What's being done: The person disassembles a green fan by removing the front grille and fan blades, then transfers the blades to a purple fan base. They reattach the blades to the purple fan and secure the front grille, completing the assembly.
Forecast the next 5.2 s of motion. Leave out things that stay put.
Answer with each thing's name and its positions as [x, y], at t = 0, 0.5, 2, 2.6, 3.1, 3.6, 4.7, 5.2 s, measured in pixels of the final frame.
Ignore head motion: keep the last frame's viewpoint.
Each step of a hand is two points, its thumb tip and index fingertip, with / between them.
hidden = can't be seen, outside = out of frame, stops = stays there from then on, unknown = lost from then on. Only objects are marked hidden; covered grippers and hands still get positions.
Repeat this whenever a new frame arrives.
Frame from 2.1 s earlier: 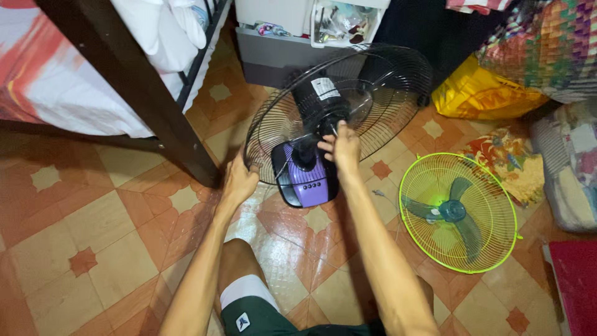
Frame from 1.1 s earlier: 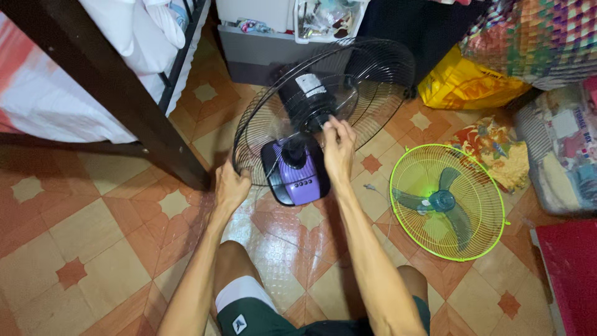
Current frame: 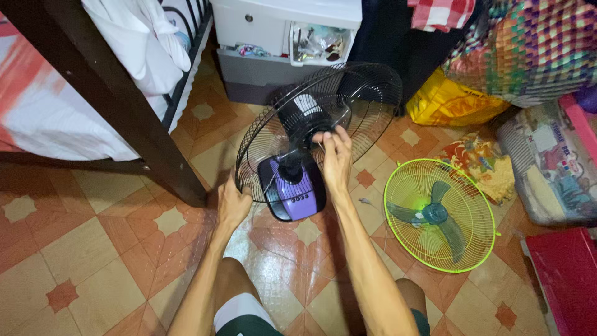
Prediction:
black wire fan grille: [318, 129] [324, 127] [320, 132] [322, 128] [319, 135] [356, 157] [399, 158] [399, 149]
black plastic lock nut: [317, 137] [324, 135] [319, 140] [325, 135] [323, 146] [371, 162] [469, 250] [541, 263]
translucent blue three-blade fan propeller: [435, 213] [435, 213] [435, 213] [435, 213] [435, 213] [435, 213] [431, 215] [499, 218]
left hand: [246, 185]/[239, 158] [252, 187]/[244, 162] [250, 188]/[242, 168] [249, 188]/[249, 171] [250, 195]/[245, 171] [285, 212]/[289, 191] [348, 190]/[346, 183] [357, 185]/[353, 176]
right hand: [328, 137]/[318, 139] [345, 133]/[341, 127] [320, 137]/[322, 141] [321, 134]/[331, 135] [310, 145]/[327, 142] [355, 163]/[373, 160] [457, 244]/[470, 247] [528, 256]/[523, 261]

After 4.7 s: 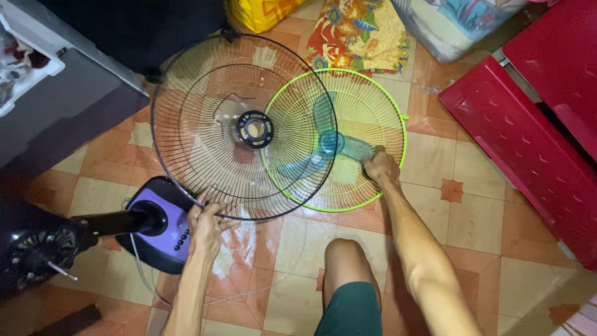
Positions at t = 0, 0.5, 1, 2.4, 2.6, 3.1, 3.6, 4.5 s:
black wire fan grille: [248, 128] [239, 118] [306, 142] [320, 159] [316, 166] [318, 161] [321, 149] [321, 149]
black plastic lock nut: [371, 168] [423, 166] [399, 176] [357, 181] [350, 176] stops
translucent blue three-blade fan propeller: [331, 143] [378, 121] [400, 106] [358, 122] stops
left hand: [219, 205]/[215, 193] [223, 193]/[216, 182] [271, 200]/[272, 190] [295, 201]/[295, 200] [269, 208]/[281, 206] [265, 200]/[267, 202] [260, 210]/[265, 208] [174, 324]/[178, 314]
right hand: [365, 160]/[378, 152] [418, 147]/[417, 153] [404, 156]/[400, 161] [359, 178]/[364, 173] [373, 181]/[375, 175] [370, 199]/[373, 194] [363, 186]/[365, 184] [320, 238]/[312, 231]

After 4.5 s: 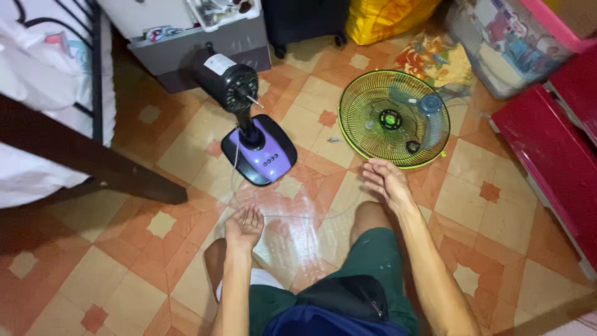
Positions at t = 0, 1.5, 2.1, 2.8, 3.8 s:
black wire fan grille: [393, 119] [389, 115] [385, 121] [382, 116] [378, 114]
translucent blue three-blade fan propeller: [430, 104] [430, 104] [434, 90] [468, 139] [461, 206]
left hand: [243, 211]/[247, 207] [341, 142]/[334, 143] [332, 143]/[329, 148] [347, 144]/[348, 146] [346, 151]/[349, 154]
right hand: [377, 166]/[371, 162] [406, 151]/[415, 138] [431, 128]/[448, 121] [464, 183]/[462, 179] [428, 196]/[427, 195]

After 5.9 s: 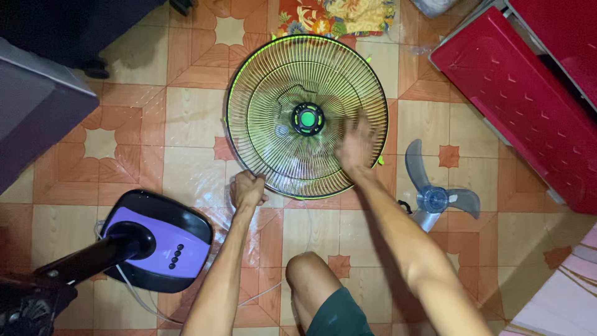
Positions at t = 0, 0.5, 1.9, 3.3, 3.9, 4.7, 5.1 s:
black wire fan grille: [307, 118] [304, 114] [262, 154] [116, 226] [100, 229] [50, 313] [49, 335]
black plastic lock nut: [403, 207] hidden [395, 173] [227, 219] [200, 211] [189, 280] [139, 305]
left hand: [262, 174]/[258, 182] [260, 170]/[256, 167] outside/[145, 309] outside outside outside outside
right hand: [342, 145]/[347, 120] [392, 148]/[394, 140] [400, 139]/[390, 129] [217, 178]/[213, 170] [198, 165]/[194, 153] [200, 248]/[188, 236] [167, 253]/[155, 236]

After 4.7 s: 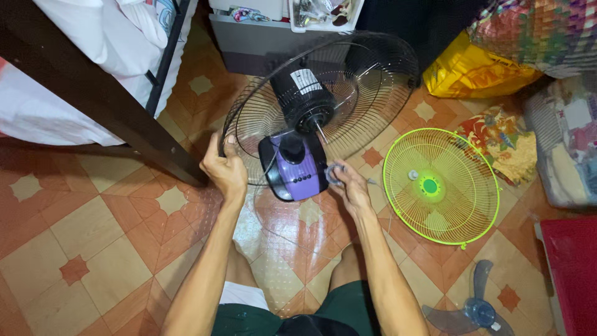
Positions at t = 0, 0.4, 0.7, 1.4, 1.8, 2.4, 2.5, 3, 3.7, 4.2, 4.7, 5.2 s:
black plastic lock nut: [334, 175] [337, 147] [327, 135] [329, 144] [320, 130] [317, 129] [318, 129] [318, 126] [319, 125] [316, 125] stops
right hand: [338, 172]/[336, 161] [349, 147]/[344, 137] [334, 140]/[332, 130] [318, 151]/[338, 134] [310, 137]/[327, 120] [310, 133]/[327, 120] [311, 135]/[327, 119] [330, 116]/[313, 138] [350, 133]/[304, 167] [362, 136]/[326, 136] [348, 133]/[310, 152] [349, 142]/[300, 158]

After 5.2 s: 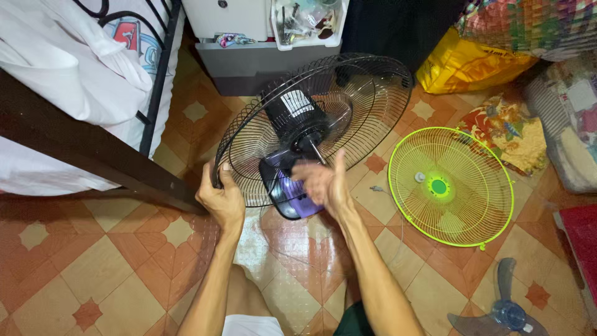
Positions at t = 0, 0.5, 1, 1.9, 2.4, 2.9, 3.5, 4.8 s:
right hand: [345, 154]/[297, 175] [344, 151]/[311, 164] [332, 148]/[309, 159] [316, 136]/[296, 166] [328, 136]/[306, 162] [310, 138]/[315, 153] [318, 138]/[313, 159] [323, 134]/[319, 155]

